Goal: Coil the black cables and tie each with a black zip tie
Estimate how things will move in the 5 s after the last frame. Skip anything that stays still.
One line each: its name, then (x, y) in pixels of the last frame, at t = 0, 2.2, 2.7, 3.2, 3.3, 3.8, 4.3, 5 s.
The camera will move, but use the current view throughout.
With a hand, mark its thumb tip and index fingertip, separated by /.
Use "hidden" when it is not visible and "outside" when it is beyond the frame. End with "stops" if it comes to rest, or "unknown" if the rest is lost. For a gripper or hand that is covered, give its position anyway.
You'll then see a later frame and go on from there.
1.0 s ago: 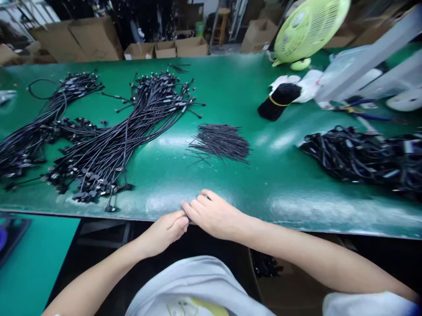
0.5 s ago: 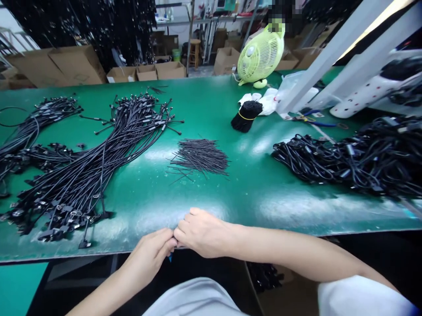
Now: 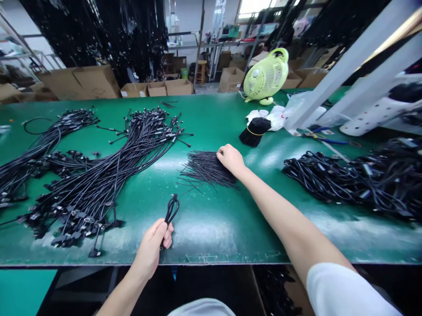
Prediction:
black cable with connectors: (170, 215) hidden hidden (122, 269) (134, 252) (157, 250) (174, 228) (181, 197)
left hand: (169, 220)/(171, 232) (147, 221)/(161, 202) unknown

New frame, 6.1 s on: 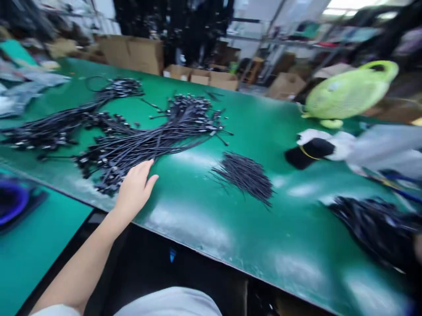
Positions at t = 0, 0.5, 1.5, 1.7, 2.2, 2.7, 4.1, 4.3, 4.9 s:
black cable with connectors: hidden (199, 184) (119, 184) (171, 228) (137, 194) (186, 214) (202, 253) (202, 251) hidden
left hand: (155, 177)/(153, 162) (188, 222)/(195, 224) (116, 225)/(135, 209) (160, 241)/(173, 244) (109, 198)/(123, 184) (177, 221)/(181, 229) (204, 259)/(205, 275) (202, 244)/(205, 265) (207, 258)/(199, 271)

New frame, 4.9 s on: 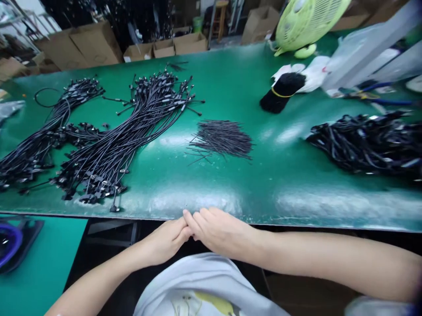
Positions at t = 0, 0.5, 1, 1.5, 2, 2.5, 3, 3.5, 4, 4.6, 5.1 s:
black cable with connectors: hidden hidden (180, 191) (181, 186) (179, 190) (169, 236) (171, 211) (173, 185) (177, 189) (180, 194) (191, 197)
black zip tie: hidden hidden hidden hidden (171, 192) (173, 189) (175, 186) (177, 183) (179, 190) (182, 197) (194, 198)
left hand: (193, 224)/(191, 236) (198, 216)/(192, 231) (179, 192)/(180, 204) (181, 189)/(186, 196) (175, 195)/(185, 185) (183, 222)/(181, 228) (182, 218)/(188, 208) (159, 207)/(181, 215) (163, 210)/(181, 225) (177, 197)/(186, 187) (193, 188)/(203, 196)
right hand: (194, 232)/(185, 212) (202, 218)/(206, 219) (234, 131)/(232, 133) (236, 134)/(234, 139) (190, 199)/(192, 204) (182, 229)/(180, 221) (183, 209)/(191, 210) (175, 189)/(181, 198) (182, 207)/(183, 212) (186, 196)/(190, 208) (204, 184)/(194, 174)

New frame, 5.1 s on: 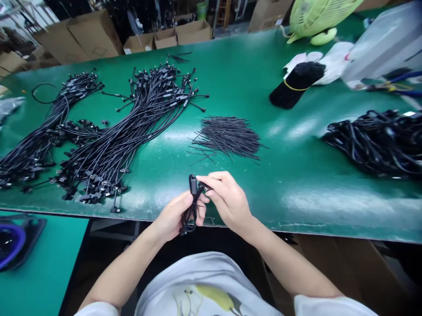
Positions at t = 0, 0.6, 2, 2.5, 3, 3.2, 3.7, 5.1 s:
black cable with connectors: (193, 203) (211, 225) hidden hidden hidden hidden hidden hidden
black cable with connectors: hidden hidden hidden hidden hidden hidden (131, 163) (149, 185)
left hand: (195, 194)/(206, 202) (211, 213)/(215, 232) (95, 142)/(99, 141) (72, 123)/(90, 138) (10, 214)/(24, 231) (48, 177)/(67, 183) (87, 161)/(103, 155) (131, 181)/(150, 196)
right hand: (208, 190)/(196, 179) (214, 186)/(205, 180) unknown

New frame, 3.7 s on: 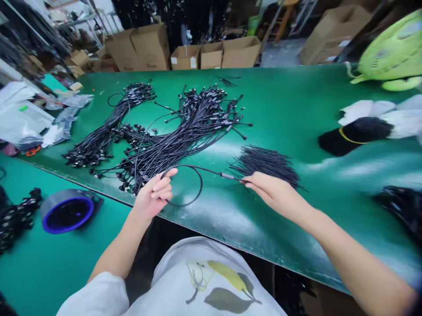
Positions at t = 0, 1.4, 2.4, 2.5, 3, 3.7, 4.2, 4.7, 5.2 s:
black cable with connectors: (190, 180) (201, 201) (215, 224) (215, 222) (218, 220) (210, 230) (212, 217) (216, 213) (222, 215)
left hand: (165, 174)/(176, 172) (189, 195)/(199, 209) (213, 223)/(216, 231) (211, 218)/(215, 233) (217, 216)/(217, 229) (210, 229)/(204, 237) (210, 221)/(207, 231) (219, 215)/(220, 220) (223, 216)/(223, 213)
right hand: (247, 183)/(241, 181) (219, 187)/(211, 198) (217, 185)/(208, 193) (218, 184)/(208, 193) (220, 181)/(211, 194) (210, 230)/(214, 229) (267, 190)/(254, 191) (305, 180)/(300, 178) (285, 189)/(282, 189)

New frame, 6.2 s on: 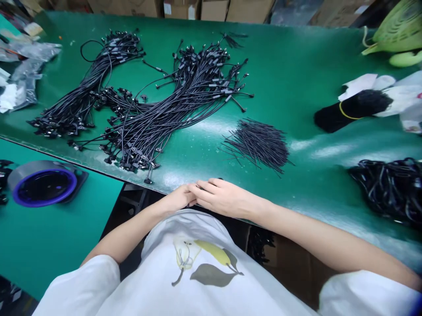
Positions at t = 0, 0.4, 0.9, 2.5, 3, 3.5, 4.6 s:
left hand: (207, 191)/(199, 200) (206, 191)/(210, 186) (197, 181)/(205, 171) (217, 175)/(217, 168) (200, 179)/(205, 175) (119, 126)/(121, 124) (150, 153)/(156, 158)
right hand: (200, 201)/(203, 200) (206, 196)/(206, 198) (201, 176)/(201, 180) (220, 178)/(217, 179) unknown

